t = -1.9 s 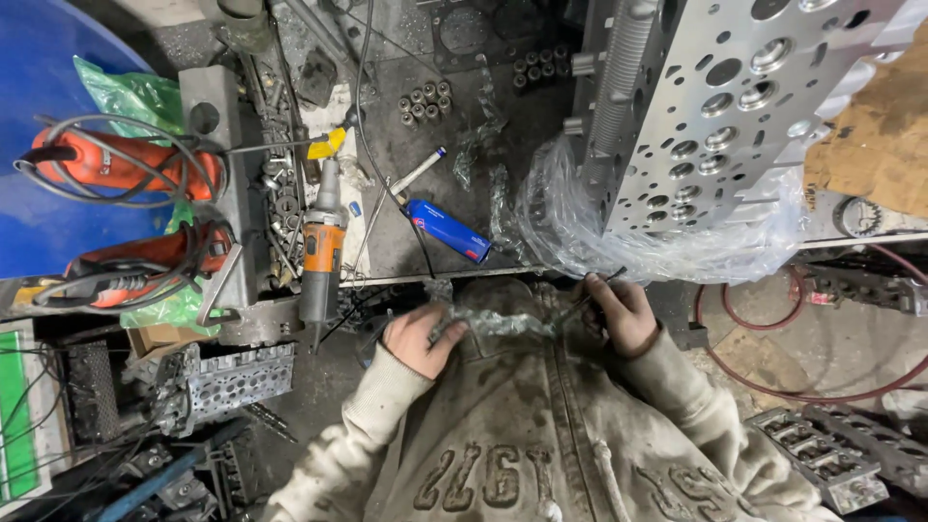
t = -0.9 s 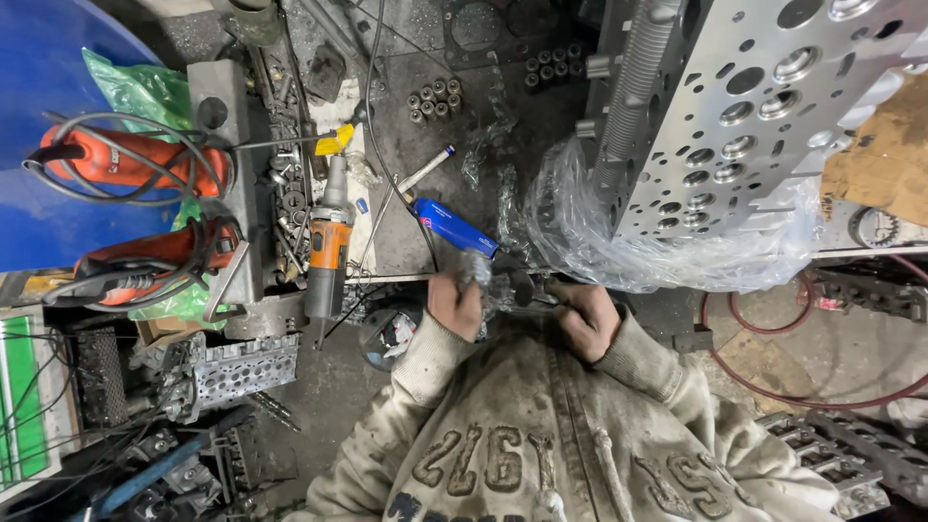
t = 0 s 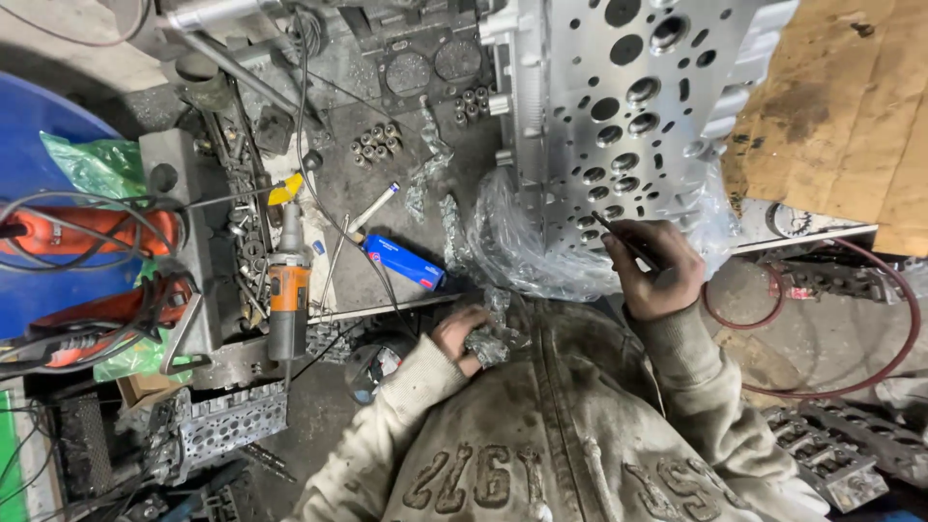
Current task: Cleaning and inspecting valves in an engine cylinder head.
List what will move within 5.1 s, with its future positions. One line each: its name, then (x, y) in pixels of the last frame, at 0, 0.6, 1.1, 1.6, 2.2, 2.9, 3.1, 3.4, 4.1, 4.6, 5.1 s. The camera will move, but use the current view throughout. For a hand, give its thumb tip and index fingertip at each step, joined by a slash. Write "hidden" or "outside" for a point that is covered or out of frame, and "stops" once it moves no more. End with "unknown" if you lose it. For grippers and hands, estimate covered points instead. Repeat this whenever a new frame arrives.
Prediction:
engine valve: (624, 241) (640, 162) (633, 161) (629, 156) (627, 149) stops
crumpled clear plastic wrapper: (490, 336) (483, 296) (440, 218) (441, 187) (435, 168) (434, 183) (486, 288) (472, 346) outside outside (342, 434)
clear plastic wrapper scraps: (431, 165) (431, 165) (431, 165) (431, 165) (444, 159) (442, 174) (492, 285) (475, 345) outside outside (334, 445)
white marker with blue tip: (374, 207) (374, 207) (374, 207) (374, 207) (374, 207) (372, 224) (367, 264) stops
left hand: (488, 350)/(490, 321) (485, 298)/(474, 291) (466, 240)/(445, 231) (447, 215)/(433, 204) (433, 195)/(427, 169) (442, 208)/(427, 192) (508, 272)/(487, 248) (489, 332)/(474, 327) outside outside (515, 510)/(500, 513)
right hand: (613, 236)/(621, 223) (621, 155)/(636, 151) (612, 144)/(632, 142) (588, 210)/(658, 175) (538, 221)/(556, 182) (493, 294)/(493, 253) (489, 322)/(476, 253) (506, 354)/(486, 310) outside/(430, 516) (419, 501)/(414, 495) (355, 408)/(345, 407)

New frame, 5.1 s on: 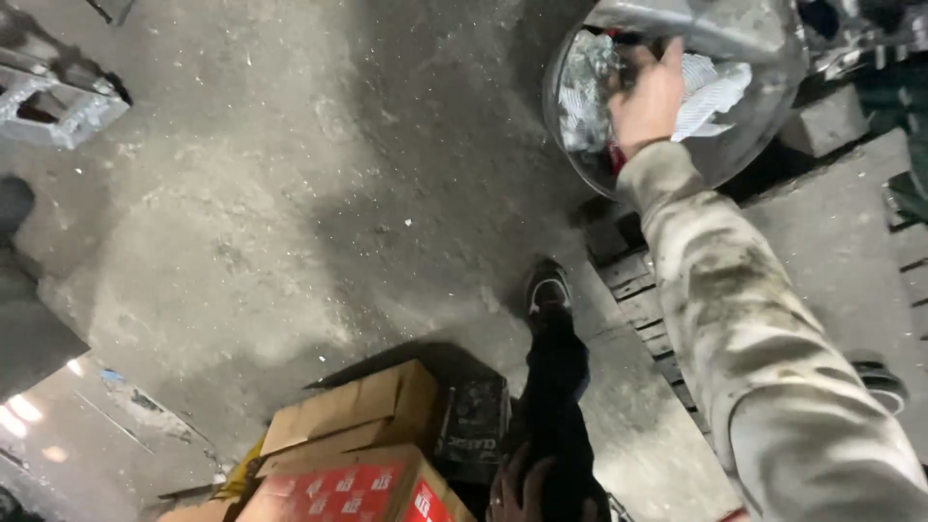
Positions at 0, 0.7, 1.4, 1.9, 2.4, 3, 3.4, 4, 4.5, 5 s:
crumpled clear plastic wrapper: (592, 80) (613, 42) stops
clear plastic wrapper scraps: (592, 80) outside outside hidden hidden hidden hidden hidden hidden hidden
left hand: (580, 487)/(539, 440) (565, 378)/(523, 352) outside unknown
right hand: (620, 77)/(625, 50) (626, 134)/(647, 75) outside outside outside unknown

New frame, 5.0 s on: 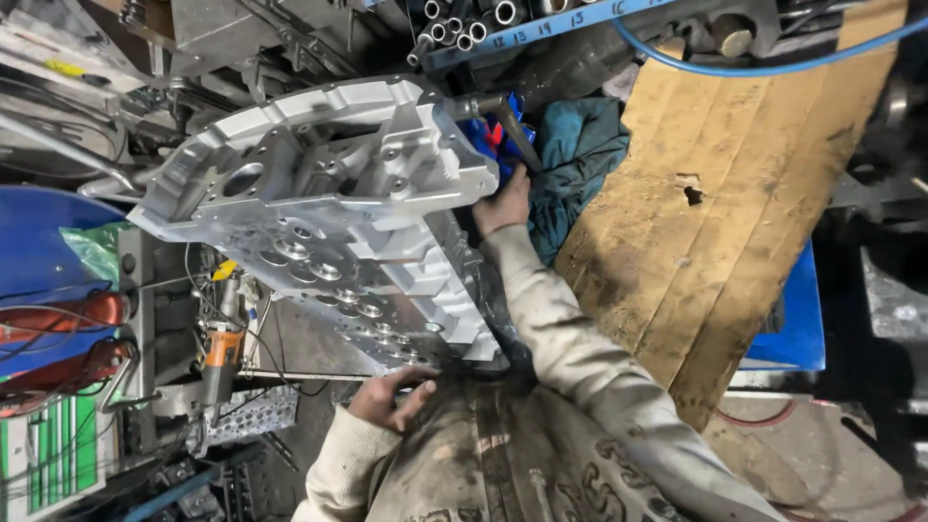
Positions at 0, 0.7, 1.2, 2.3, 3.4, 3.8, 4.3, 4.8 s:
wide blue and red valve box: (500, 138) (456, 454) (335, 521) (340, 504) outside outside outside (207, 490)
bundle of plastic-wrapped valves: hidden hidden hidden hidden outside outside outside (220, 508)
left hand: (424, 385)/(427, 375) (411, 509)/(411, 448) outside outside/(348, 521) outside outside outside (219, 512)/(205, 488)
right hand: (473, 185)/(515, 164) (465, 484)/(484, 425) (327, 514)/(333, 458) outside/(317, 459) outside outside (221, 520)/(183, 507) (210, 494)/(193, 453)

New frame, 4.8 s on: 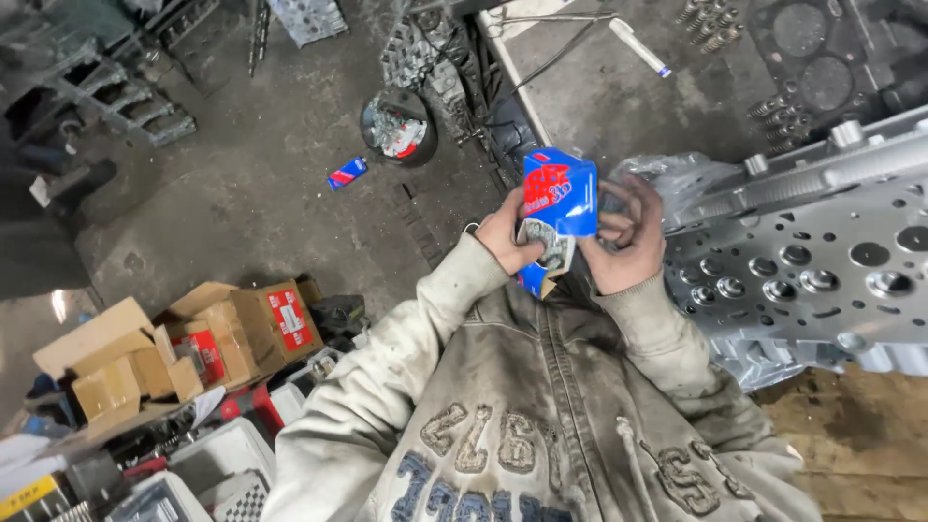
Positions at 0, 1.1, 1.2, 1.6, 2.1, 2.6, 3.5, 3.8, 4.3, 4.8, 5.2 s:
wide blue and red valve box: (557, 210) (521, 32) (521, 29) (532, 41) (551, 63) (545, 93) (552, 28) (541, 15) (523, 75) (487, 95) (591, 39)
bundle of plastic-wrapped valves: (547, 246) (536, 126) (533, 125) (534, 135) (533, 143) (524, 171) (539, 154) (531, 140) (520, 156) (519, 231) (586, 240)
left hand: (542, 250)/(530, 186) (518, 109)/(513, 65) (514, 103)/(512, 68) (516, 101)/(524, 67) (516, 110)/(543, 46) (508, 125)/(547, 77) (574, 56)/outside (563, 32)/outside (564, 58)/(542, 43) (527, 38)/(484, 55) (573, 25)/(551, 24)
right hand: (570, 231)/(623, 175) (516, 126)/(547, 94) (513, 128)/(548, 102) (515, 126)/(563, 108) (501, 128)/(538, 108) (521, 164)/(537, 141) (531, 162)/(563, 158) (521, 159)/(517, 167) (499, 190)/(525, 198) (497, 276)/(542, 236) (546, 283)/(562, 271)

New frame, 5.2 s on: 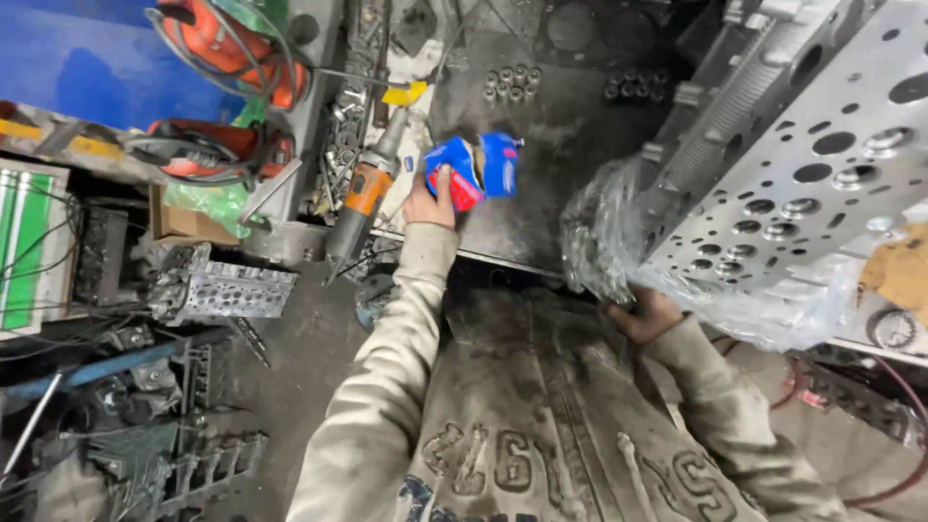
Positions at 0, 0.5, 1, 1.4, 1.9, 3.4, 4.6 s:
wide blue and red valve box: (471, 168) (519, 126) stops
bundle of plastic-wrapped valves: (597, 254) (577, 240) (560, 230) (563, 236) (540, 219) stops
engine valve: hidden hidden hidden (599, 272) (612, 297) (651, 268) (903, 228)
left hand: (447, 165)/(431, 175) (533, 228)/(519, 235) (557, 232)/(548, 200) (591, 252)/(585, 237) (622, 247)/(589, 267) (625, 291)/(604, 260) (651, 312)/(638, 301)
right hand: (610, 311)/(609, 291) (587, 275)/(587, 268) (585, 277)/(594, 262) (588, 292)/(610, 260) (608, 279)/(591, 305) (648, 267)/(624, 254) (891, 229)/(861, 221)

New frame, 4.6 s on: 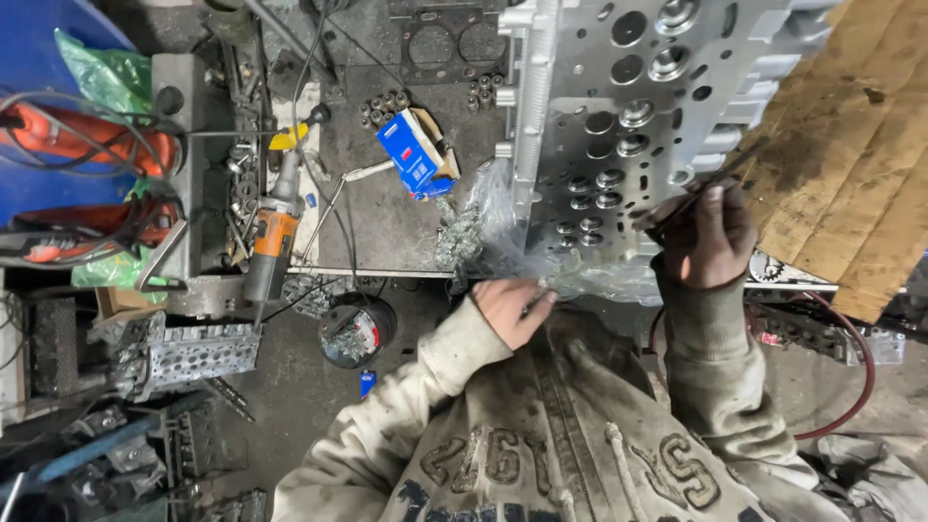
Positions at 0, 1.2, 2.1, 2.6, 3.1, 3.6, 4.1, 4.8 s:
wide blue and red valve box: (418, 152) (392, 165) (338, 196) stops
bundle of plastic-wrapped valves: (460, 238) (460, 238) (456, 238) (451, 244) (438, 248) stops
engine valve: (696, 193) (584, 215) (577, 211) (563, 213) stops
single valve in plastic sleeve: hidden hidden hidden (484, 275) (489, 301) (503, 310) (516, 359) (487, 378)
left hand: (552, 310)/(544, 302) (434, 228)/(427, 208) (447, 260)/(433, 243) (473, 288)/(463, 273) (472, 294)/(463, 274) (487, 298)/(486, 273) (501, 329)/(495, 309) (489, 369)/(490, 360)
right hand: (722, 191)/(698, 189) (574, 254)/(587, 203) (587, 225)/(593, 237) (503, 284)/(512, 237) (497, 296)/(486, 317) (504, 295)/(501, 299) (520, 310)/(494, 335) (501, 365)/(518, 377)

